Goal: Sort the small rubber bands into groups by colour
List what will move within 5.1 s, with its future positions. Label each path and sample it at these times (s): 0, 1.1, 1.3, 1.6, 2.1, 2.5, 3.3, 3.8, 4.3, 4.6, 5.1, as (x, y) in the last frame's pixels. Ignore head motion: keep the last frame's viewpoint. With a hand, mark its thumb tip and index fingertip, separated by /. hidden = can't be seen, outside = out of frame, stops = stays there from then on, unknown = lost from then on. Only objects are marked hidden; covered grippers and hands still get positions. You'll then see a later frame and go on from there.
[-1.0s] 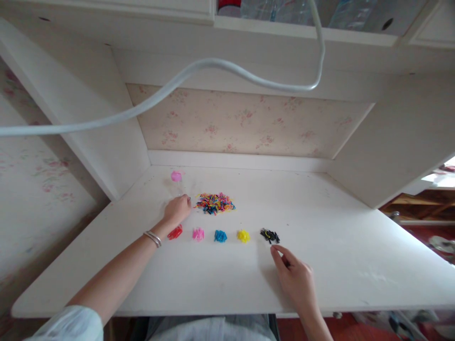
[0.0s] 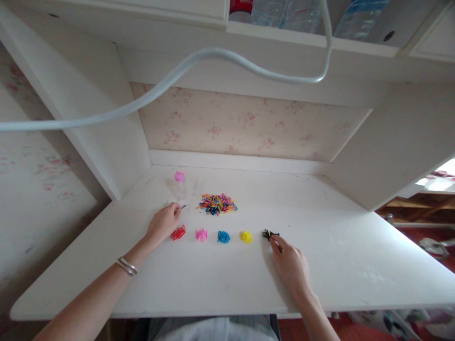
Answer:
black rubber band: (183, 207) (180, 209) (180, 209) (180, 209) (179, 209) (178, 208) (242, 227) (266, 232) hidden hidden hidden
yellow rubber band: hidden (270, 234) (271, 234) (271, 233) (247, 232) (246, 230) hidden hidden hidden hidden hidden
left hand: (179, 210)/(179, 211) (176, 212)/(176, 213) (176, 212)/(176, 213) (176, 213)/(176, 213) (175, 212)/(176, 213) (175, 212)/(175, 213) (237, 224)/(237, 227) (261, 230)/(265, 233) (259, 218)/(259, 221) (213, 250)/(211, 257) (195, 257)/(188, 269)
right hand: (273, 241)/(270, 238) (272, 237)/(265, 230) (271, 236)/(266, 232) (273, 232)/(268, 233) (251, 232)/(247, 236) (250, 230)/(245, 230) (274, 247)/(271, 248) (281, 242)/(280, 243) (286, 241)/(282, 245) (286, 238)/(283, 242) (240, 213)/(239, 211)

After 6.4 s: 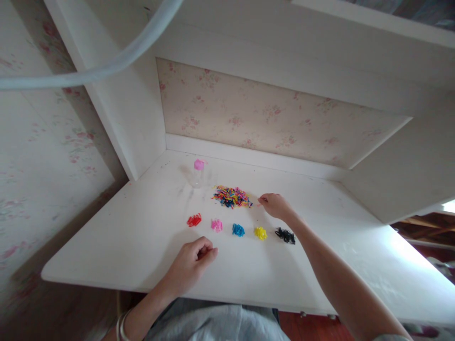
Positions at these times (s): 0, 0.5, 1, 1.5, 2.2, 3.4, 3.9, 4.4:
left hand: (217, 250)/(209, 260) (217, 250)/(211, 260) (219, 251)/(212, 261) (262, 221)/(259, 221) (265, 200)/(262, 203) (188, 227)/(189, 226) (189, 238)/(189, 242) (190, 239)/(190, 242)
right hand: (261, 200)/(261, 204) (268, 208)/(267, 211) (269, 234)/(265, 236) (280, 250)/(274, 251) (281, 250)/(273, 252) (271, 240)/(265, 243) (237, 209)/(235, 210) (239, 203)/(238, 208)

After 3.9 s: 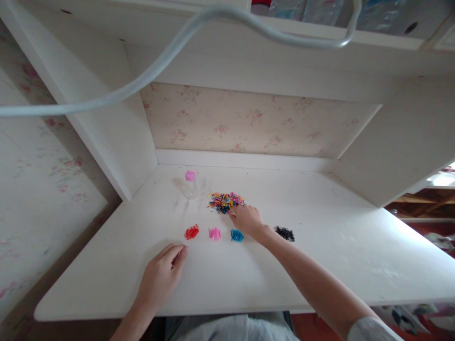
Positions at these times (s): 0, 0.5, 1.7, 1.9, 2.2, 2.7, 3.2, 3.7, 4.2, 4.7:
red rubber band: hidden hidden hidden hidden hidden (211, 202) (207, 199) (194, 227) hidden hidden
left hand: (186, 252)/(187, 255) (187, 252)/(188, 255) (187, 251)/(188, 258) (187, 250)/(188, 257) (199, 233)/(200, 236) (210, 205)/(209, 206) (205, 198)/(203, 201) (192, 225)/(191, 226) (188, 237)/(188, 233) (187, 247)/(188, 243)
right hand: (232, 214)/(232, 216) (234, 208)/(234, 213) (198, 234)/(200, 239) (217, 250)/(214, 259) (248, 265)/(246, 275) (251, 268)/(246, 276) (250, 268)/(245, 277) (249, 268)/(243, 277) (246, 243)/(241, 251) (230, 219)/(228, 220)

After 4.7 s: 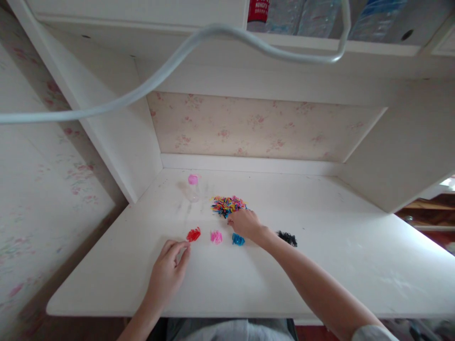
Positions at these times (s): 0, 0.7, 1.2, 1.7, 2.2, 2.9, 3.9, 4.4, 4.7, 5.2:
black rubber band: (229, 223) (290, 234) hidden hidden hidden hidden hidden hidden hidden hidden
blue rubber band: hidden hidden hidden hidden (227, 216) (222, 215) (239, 238) hidden hidden hidden
left hand: (188, 249)/(189, 246) (191, 252)/(191, 248) (193, 252)/(192, 249) (198, 248)/(200, 246) (228, 222)/(224, 222) (222, 215)/(220, 218) (239, 241)/(235, 247) (223, 256)/(224, 259) (214, 261)/(217, 265) (211, 261)/(216, 263)
right hand: (232, 223)/(230, 224) (293, 233)/(290, 236) (296, 234)/(292, 237) (294, 252)/(290, 253) (295, 255)/(290, 255) (295, 255)/(289, 255) (295, 255)/(289, 255) (294, 253)/(290, 253) (260, 238)/(256, 239) (225, 222)/(227, 225)

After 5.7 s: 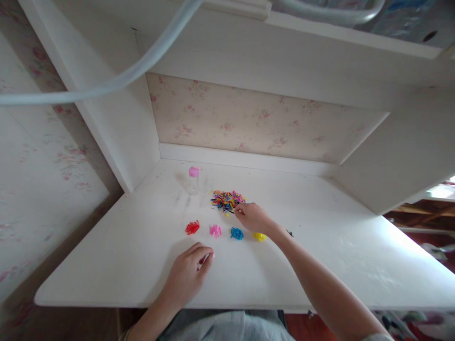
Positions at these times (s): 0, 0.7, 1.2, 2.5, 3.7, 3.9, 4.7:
left hand: (212, 254)/(217, 256) (217, 257)/(219, 260) (225, 231)/(226, 235) (256, 226)/(253, 229) (250, 231)/(248, 235) (228, 247)/(227, 254) (212, 251)/(209, 265)
right hand: (238, 211)/(238, 216) (299, 238)/(294, 239) (305, 242)/(299, 243) (305, 243)/(299, 243) (305, 243)/(299, 244) (297, 237)/(291, 238) (225, 212)/(225, 215)

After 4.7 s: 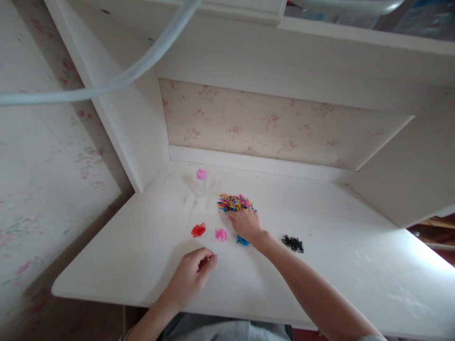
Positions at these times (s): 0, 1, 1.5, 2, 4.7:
pink rubber band: (227, 213) (222, 233) hidden hidden hidden
left hand: (217, 256)/(214, 270) (217, 257)/(215, 270) (223, 247)/(219, 259) (235, 207)/(234, 209) (199, 252)/(202, 255)
right hand: (231, 216)/(231, 219) (230, 231)/(224, 235) (272, 262)/(266, 263) (287, 266)/(279, 265) unknown

